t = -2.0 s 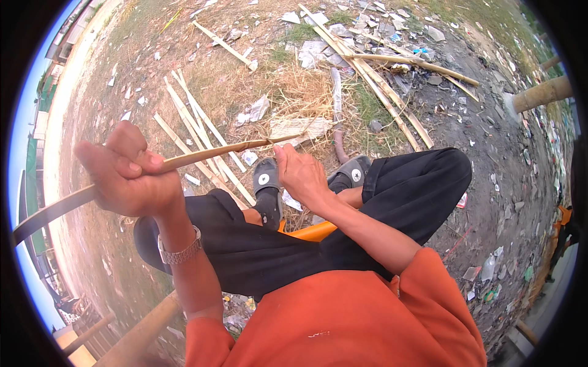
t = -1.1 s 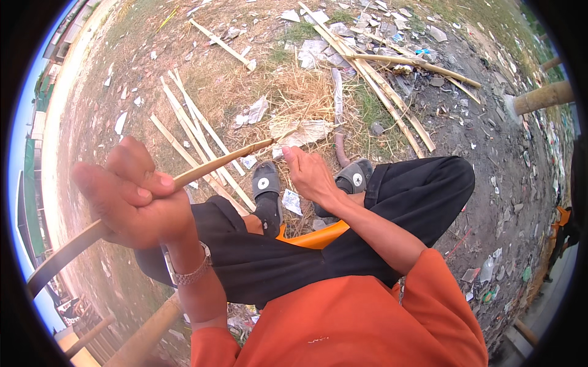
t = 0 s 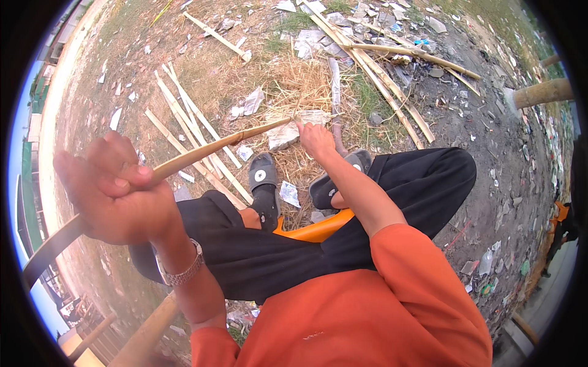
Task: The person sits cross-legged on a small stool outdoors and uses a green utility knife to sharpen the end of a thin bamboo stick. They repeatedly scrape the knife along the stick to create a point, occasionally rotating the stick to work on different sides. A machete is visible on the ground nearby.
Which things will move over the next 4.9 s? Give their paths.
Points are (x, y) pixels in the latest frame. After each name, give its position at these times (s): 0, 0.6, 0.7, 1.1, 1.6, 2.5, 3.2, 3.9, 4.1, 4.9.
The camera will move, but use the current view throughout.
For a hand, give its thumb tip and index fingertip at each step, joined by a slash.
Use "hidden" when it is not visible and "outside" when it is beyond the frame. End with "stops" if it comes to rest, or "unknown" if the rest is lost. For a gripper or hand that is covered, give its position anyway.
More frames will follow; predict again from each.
long split bamboo stick: (167, 169) (154, 165) (158, 161) (159, 156) (164, 166) (173, 163) (167, 132) (151, 87) (149, 83) (188, 44)
green utility knife: (298, 121) (250, 137) (260, 144) (264, 133) (247, 140) (283, 132) (346, 138) (370, 141) (363, 142) (363, 142)
machete with brown handle: (335, 103) (335, 103) (335, 103) (335, 103) (335, 103) (335, 103) (335, 103) (335, 103) (335, 103) (374, 61)
left hand: (62, 158)/(108, 195) (68, 136)/(112, 176) (68, 135)/(113, 177) (67, 138)/(107, 179) (66, 151)/(111, 186) (66, 151)/(115, 183) (86, 66)/(127, 119) (83, 32)/(110, 75) (88, 28)/(110, 78) outside
right hand: (298, 124)/(309, 135) (284, 122)/(288, 133) (286, 132)/(292, 143) (279, 132)/(285, 141) (274, 140)/(281, 149) (290, 136)/(297, 143) (302, 125)/(310, 128) (349, 126)/(361, 124) (336, 136)/(347, 129) (359, 117)/(359, 130)

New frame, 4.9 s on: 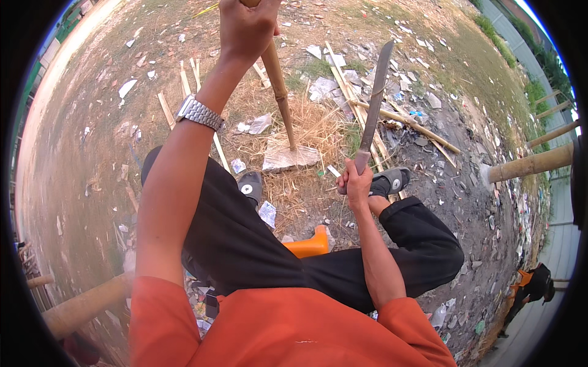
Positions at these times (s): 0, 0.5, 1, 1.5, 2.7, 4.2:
long split bamboo stick: (269, 55) (274, 58) (265, 65) (244, 65) (268, 82) (269, 77)
machete with brown handle: (372, 117) (304, 165) (318, 112) (308, 173) (305, 114) (299, 143)
left hand: outside/(276, 16) outside/(277, 15) outside/(264, 12) outside/(234, 21) outside/(240, 6) outside/(254, 18)
right hand: (348, 159)/(345, 171) (312, 196)/(316, 198) (312, 174)/(315, 179) (314, 201)/(318, 206) (303, 175)/(305, 179) (309, 194)/(312, 198)

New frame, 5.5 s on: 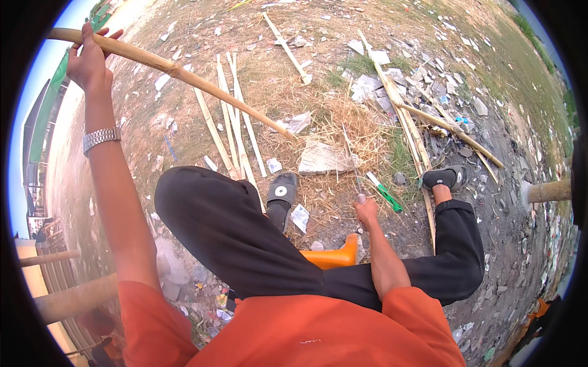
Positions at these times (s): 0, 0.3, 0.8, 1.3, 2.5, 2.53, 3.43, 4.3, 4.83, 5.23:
long split bamboo stick: (170, 68) (184, 65) (272, 81) (361, 95) (282, 70) (282, 72) (290, 85) (225, 131) (224, 145) (228, 152)
green utility knife: (385, 193) (385, 193) (385, 193) (385, 193) (381, 191) (381, 190) (427, 164) (316, 168) (336, 186) (316, 176)
machete with brown handle: (353, 165) (355, 141) (350, 125) (350, 127) (371, 127) stops
left hand: (97, 22)/(94, 34) (116, 12)/(118, 17) (197, 6)/(176, 0) (309, 37)/(321, 30) (284, 57)/(287, 52) (286, 58)/(288, 52) (291, 66)/(295, 60) (272, 100)/(268, 120) (265, 118)/(267, 127) (269, 120)/(268, 136)
right hand: (355, 203)/(359, 205) (352, 183)/(364, 178) (341, 156)/(335, 161) (364, 131)/(358, 132) (386, 201)/(392, 192) (385, 200)/(393, 192) (426, 174)/(431, 169) (312, 175)/(316, 175) (334, 185)/(340, 185) (310, 185)/(319, 184)

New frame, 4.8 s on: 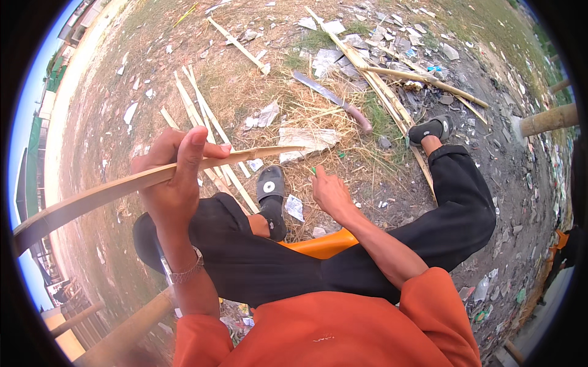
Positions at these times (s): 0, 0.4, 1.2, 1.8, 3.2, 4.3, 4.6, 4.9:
long split bamboo stick: (169, 172) (175, 177) (176, 192) (181, 191) (175, 190) (193, 164) (190, 158) (199, 156)
green utility knife: (313, 171) (283, 168) (298, 167) (305, 167) (283, 158) (319, 160) (288, 166) (300, 161)
left hand: (198, 131)/(207, 138) (203, 133)/(211, 147) (201, 152)/(212, 162) (208, 150)/(222, 162) (205, 163)/(220, 168) (174, 134)/(191, 155) (165, 123)/(184, 146) (185, 125)/(199, 136)
right hand: (311, 170)/(318, 168) (281, 179)/(290, 175) (296, 178)/(303, 175) (306, 174)/(312, 173) (291, 159)/(295, 171) (319, 161)/(321, 169) (293, 165)/(295, 170) (296, 162)/(299, 170)

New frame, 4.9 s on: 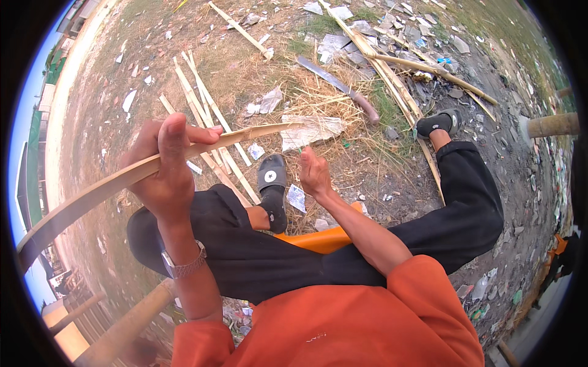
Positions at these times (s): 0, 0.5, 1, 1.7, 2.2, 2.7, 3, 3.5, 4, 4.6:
long split bamboo stick: (189, 150) (195, 157) (194, 150) (172, 184) (170, 191) (163, 182) (161, 169) (177, 166) (164, 166) (164, 168)
green utility knife: (304, 149) (303, 138) (306, 137) (286, 145) (299, 151) (319, 159) (295, 145) (323, 152) (314, 156) (291, 147)
left hand: (171, 117)/(189, 127) (166, 131)/(191, 146) (170, 115)/(191, 135) (220, 148)/(225, 154) (215, 196)/(223, 169) (204, 173)/(215, 160) (194, 131)/(208, 146) (210, 123)/(226, 143) (191, 126)/(211, 140) (177, 113)/(205, 128)
right hand: (300, 150)/(302, 159) (305, 138)/(309, 150) (307, 140)/(316, 149) (286, 150)/(294, 155) (297, 155)/(304, 155) (317, 161)/(324, 161) (290, 152)/(297, 154) (324, 160)/(328, 164) (312, 160)/(319, 160) (289, 153)/(296, 152)

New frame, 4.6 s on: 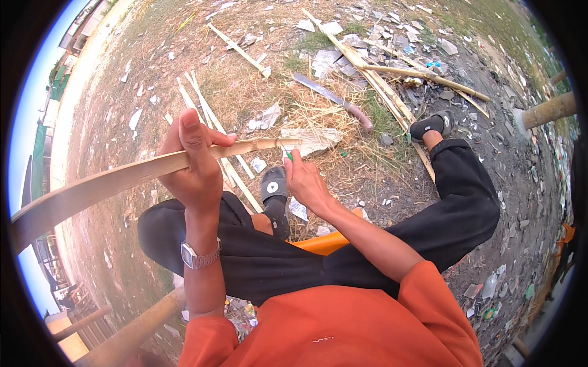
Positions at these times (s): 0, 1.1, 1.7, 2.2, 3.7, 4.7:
long split bamboo stick: (178, 161) (172, 154) (173, 162) (179, 160) (202, 151) (199, 166)
green utility knife: (289, 156) (285, 147) (290, 148) (303, 153) (294, 151) (283, 153)
left hand: (190, 115)/(212, 131) (174, 109)/(202, 135) (176, 119)/(204, 142) (182, 114)/(205, 141) (157, 113)/(193, 148) (165, 144)/(201, 163)
right hand: (288, 161)/(294, 160) (286, 154)/(293, 155) (290, 154)/(298, 154) (300, 156)/(305, 159) (293, 156)/(300, 157) (285, 155)/(288, 166)

